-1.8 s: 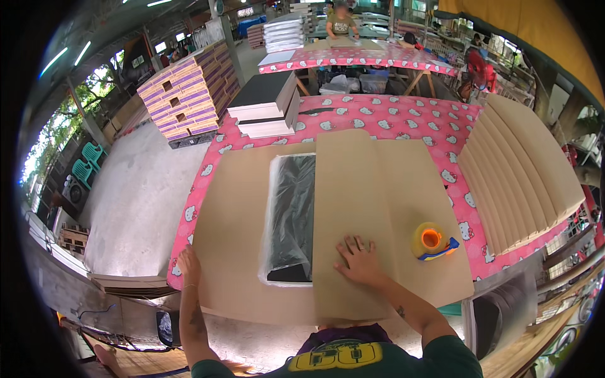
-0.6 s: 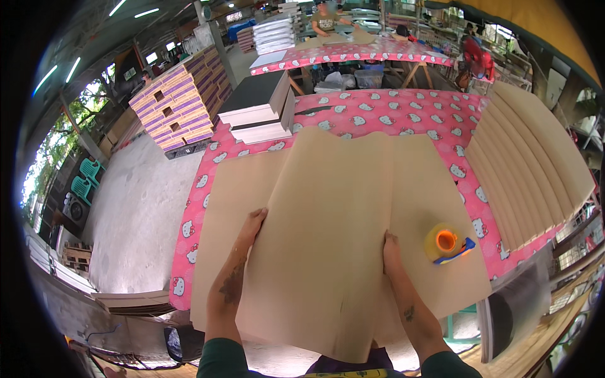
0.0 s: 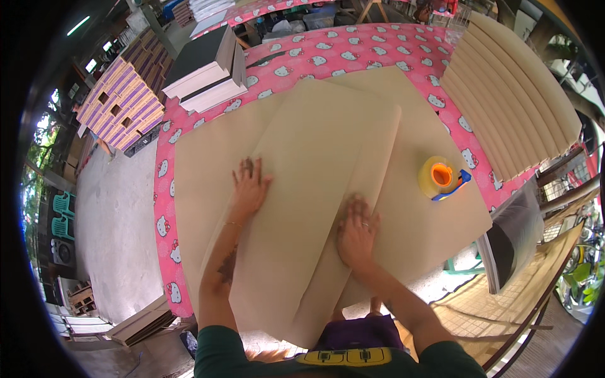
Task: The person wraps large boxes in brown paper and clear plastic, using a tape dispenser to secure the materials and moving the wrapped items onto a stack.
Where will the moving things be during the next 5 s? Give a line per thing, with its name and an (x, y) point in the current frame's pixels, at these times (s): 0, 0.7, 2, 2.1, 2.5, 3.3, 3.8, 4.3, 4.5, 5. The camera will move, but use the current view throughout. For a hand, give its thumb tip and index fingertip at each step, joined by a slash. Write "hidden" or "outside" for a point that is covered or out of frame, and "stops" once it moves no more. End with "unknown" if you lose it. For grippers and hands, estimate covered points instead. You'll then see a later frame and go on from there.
flat box wrapped in brown paper: (307, 200) (291, 196) (300, 181) (299, 180) (297, 188) (296, 192) (296, 192) (296, 192) (294, 201) (296, 206)
orange and blue tape dispenser: (442, 179) (442, 179) (437, 161) (409, 137) (341, 173) (359, 180) (349, 174) (293, 318) (219, 335) (175, 258)
left hand: (269, 177)/(259, 158) (313, 209)/(310, 205) (435, 189)/(441, 176) (399, 159)/(397, 153) (324, 166)/(321, 152) (351, 171)/(346, 157) (359, 145)/(348, 149) (296, 316)/(287, 307) (247, 339)/(240, 327) (184, 261)/(173, 238)
right hand: (345, 222)/(354, 202) (328, 233)/(324, 197) (339, 217)/(334, 202) (340, 214)/(335, 200) (349, 198)/(349, 194) (345, 148)/(342, 150) (352, 147)/(342, 141) (348, 159)/(343, 139) (347, 157)/(346, 133) (304, 336)/(284, 315)

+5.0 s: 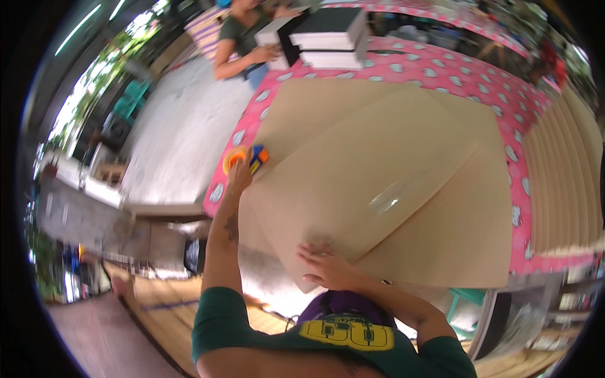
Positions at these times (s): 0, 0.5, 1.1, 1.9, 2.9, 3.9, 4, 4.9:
flat box wrapped in brown paper: (364, 178) (371, 180) (432, 181) (437, 183) (443, 181) (439, 178) (444, 180) (435, 172)
left hand: (247, 169)/(250, 147) (307, 169)/(295, 179) (367, 238)/(366, 201) (371, 278)/(381, 254) (378, 277)/(383, 268) (378, 253)/(379, 239) (382, 282)/(388, 266) (439, 289)/(443, 277)
right hand: (306, 277)/(303, 251) (399, 240)/(412, 230) (450, 259)/(472, 248) (414, 272)/(435, 270) (392, 237)/(398, 229) (394, 244)/(404, 239) (391, 252)/(400, 244) (459, 243)/(466, 222)

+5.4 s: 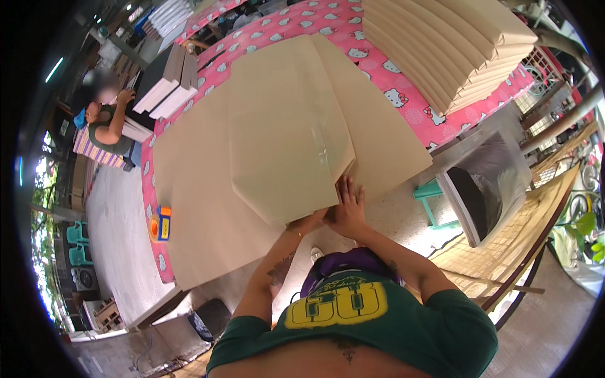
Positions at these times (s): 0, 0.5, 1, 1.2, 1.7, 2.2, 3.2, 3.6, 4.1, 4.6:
flat box wrapped in brown paper: (285, 126) (282, 131) (272, 132) (282, 130) (294, 121) (291, 121) (298, 114) (293, 108) (285, 105) (285, 111)
orange and blue tape dispenser: (159, 225) (159, 225) (159, 225) (159, 225) (159, 225) (159, 225) (159, 225) (159, 225) (159, 225) (162, 205)
left hand: (327, 195)/(325, 186) (334, 216)/(333, 208) (251, 186)/(263, 188) (295, 230)/(297, 241) (289, 198)/(298, 178) (299, 206)/(304, 179) (272, 186)/(274, 173) (275, 162)/(268, 160) (266, 154)/(257, 144) (166, 206)/(158, 192)
right hand: (327, 212)/(340, 182) (327, 225)/(326, 233) (249, 194)/(254, 180) (261, 174)/(267, 164) (325, 160)/(353, 146) (311, 184)/(339, 164) (355, 172)/(349, 162) (323, 152)/(334, 144) (302, 169)/(313, 145) (298, 163)/(310, 144)

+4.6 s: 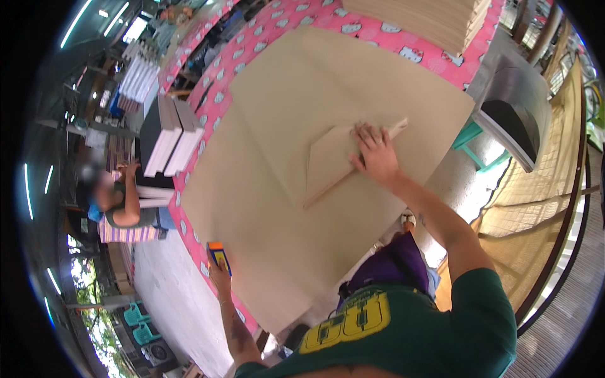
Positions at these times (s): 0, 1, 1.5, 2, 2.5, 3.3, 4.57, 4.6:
flat box wrapped in brown paper: (314, 110) (321, 106) (318, 107) (308, 106) (312, 109) (302, 104) (156, 233) (152, 229)
orange and blue tape dispenser: (218, 261) (260, 195) (228, 182) (373, 76) (227, 210) (236, 242) stops
left hand: (222, 260)/(207, 250) (274, 189)/(272, 179) (235, 177)/(232, 167) (368, 76)/(366, 58) (233, 216)/(221, 203) (249, 129)/(254, 133) (222, 337)/(167, 316) (221, 340)/(165, 316)
right hand: (351, 157)/(355, 132) (350, 153)/(358, 133) (386, 105)/(394, 94) (383, 123)/(395, 105) (389, 112)/(398, 98) (336, 52)/(337, 53) (159, 134)/(156, 145) (160, 130)/(155, 141)

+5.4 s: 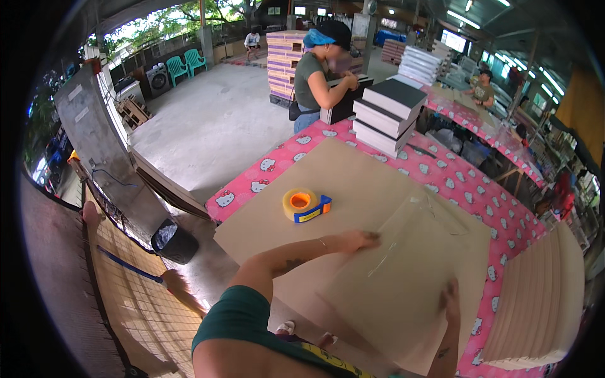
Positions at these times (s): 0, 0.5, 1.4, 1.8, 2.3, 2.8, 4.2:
flat box wrapped in brown paper: (402, 279) (407, 278) (415, 280) (419, 282) (406, 276) (410, 273) (404, 277)
left hand: (370, 249)/(380, 244) (372, 275)/(383, 253) (335, 294)/(340, 287) (342, 355)/(354, 333) (383, 349)/(388, 335) (387, 369)/(398, 356) (342, 324)/(340, 334)
right hand: (452, 284)/(456, 274) (319, 330)/(342, 322) (356, 308)/(366, 306) (377, 350)/(374, 336) (414, 340)/(423, 319) (408, 339)/(436, 327) (364, 297)/(372, 291)

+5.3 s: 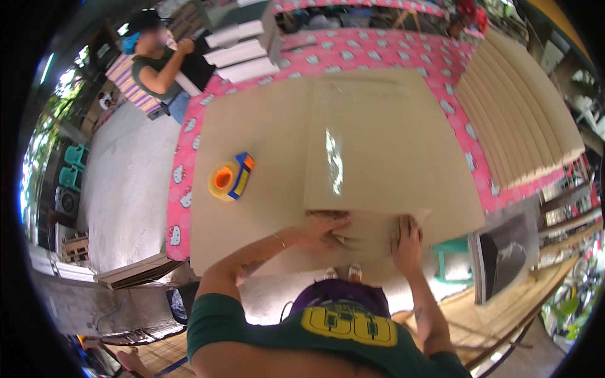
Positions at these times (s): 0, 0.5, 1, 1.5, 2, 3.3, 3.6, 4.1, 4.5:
flat box wrapped in brown paper: (367, 151) (377, 161) (391, 157) (385, 150) (379, 150) (376, 161) (366, 155) (381, 146) (409, 122)
orange and blue tape dispenser: (231, 179) (231, 179) (231, 179) (231, 179) (231, 179) (316, 186) (223, 155) (249, 197) (249, 197)
left hand: (337, 244)/(349, 217) (329, 234)/(337, 217) (338, 213)/(342, 205) (341, 199)/(332, 196) (331, 191)/(328, 176) (311, 180)/(317, 171) (247, 152)/(247, 148) (308, 180)/(292, 177) (281, 155)/(266, 137)
right hand: (392, 238)/(404, 218) (417, 229)/(415, 215) (417, 220)/(424, 213) (401, 205)/(409, 202) (405, 200)/(433, 199) (406, 198)/(434, 198) (397, 199)/(426, 193) (413, 200)/(426, 194) (485, 162)/(497, 133)

